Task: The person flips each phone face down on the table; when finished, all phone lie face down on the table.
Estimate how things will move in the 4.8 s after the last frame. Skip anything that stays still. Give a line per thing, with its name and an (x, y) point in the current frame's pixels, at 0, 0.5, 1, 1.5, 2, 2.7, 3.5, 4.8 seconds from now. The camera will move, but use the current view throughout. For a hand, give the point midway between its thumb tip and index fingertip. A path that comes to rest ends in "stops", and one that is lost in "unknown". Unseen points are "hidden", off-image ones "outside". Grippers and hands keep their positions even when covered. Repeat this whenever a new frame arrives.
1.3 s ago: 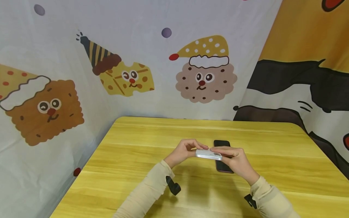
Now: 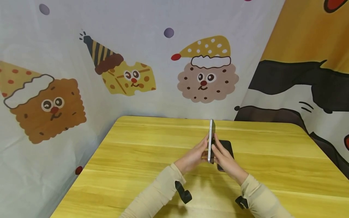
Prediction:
white smartphone: (211, 141) (211, 142) (212, 146) (215, 149) (214, 147) stops
left hand: (210, 135) (211, 140) (212, 146) (214, 149) (214, 145) (212, 138) (213, 139) (206, 144)
right hand: (215, 139) (215, 140) (215, 145) (218, 147) (217, 144) (213, 145) (215, 141) (226, 140)

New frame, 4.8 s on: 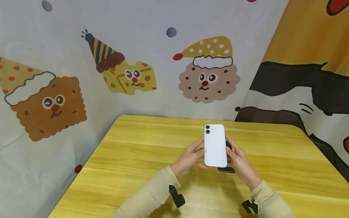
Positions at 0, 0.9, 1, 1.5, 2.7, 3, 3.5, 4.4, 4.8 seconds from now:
white smartphone: (215, 146) (216, 138) (216, 138) (215, 138) (210, 147) (209, 149) (210, 149) (215, 146) (216, 146)
left hand: (207, 144) (206, 138) (206, 138) (204, 138) (200, 144) (200, 146) (201, 147) (211, 146) (216, 144)
right hand: (228, 140) (229, 139) (230, 139) (230, 141) (221, 146) (220, 148) (220, 148) (218, 140) (221, 138)

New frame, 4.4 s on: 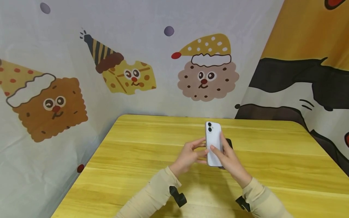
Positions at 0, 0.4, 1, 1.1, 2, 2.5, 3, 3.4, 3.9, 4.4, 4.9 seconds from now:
white smartphone: (214, 144) (215, 144) (218, 146) (218, 147) (216, 149) (212, 148) (212, 151) (214, 148) (215, 146) (207, 149) (207, 145)
left hand: (210, 144) (214, 142) (217, 147) (216, 149) (215, 150) (213, 146) (212, 146) (214, 147) (215, 147) (204, 144) (198, 140)
right hand: (217, 138) (220, 136) (221, 139) (221, 141) (220, 143) (215, 140) (211, 150) (218, 141) (220, 140) (212, 146) (215, 142)

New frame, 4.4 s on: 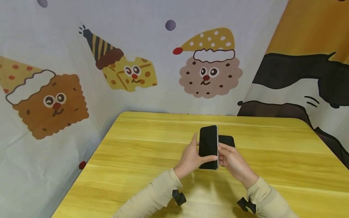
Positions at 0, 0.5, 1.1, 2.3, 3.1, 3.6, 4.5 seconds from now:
white smartphone: (209, 147) (209, 143) (208, 142) (209, 138) (207, 144) (201, 149) hidden
left hand: (206, 142) (200, 138) (197, 131) (197, 130) (197, 133) (195, 147) unknown
right hand: (215, 144) (217, 140) (222, 134) (222, 132) (219, 136) (209, 144) unknown

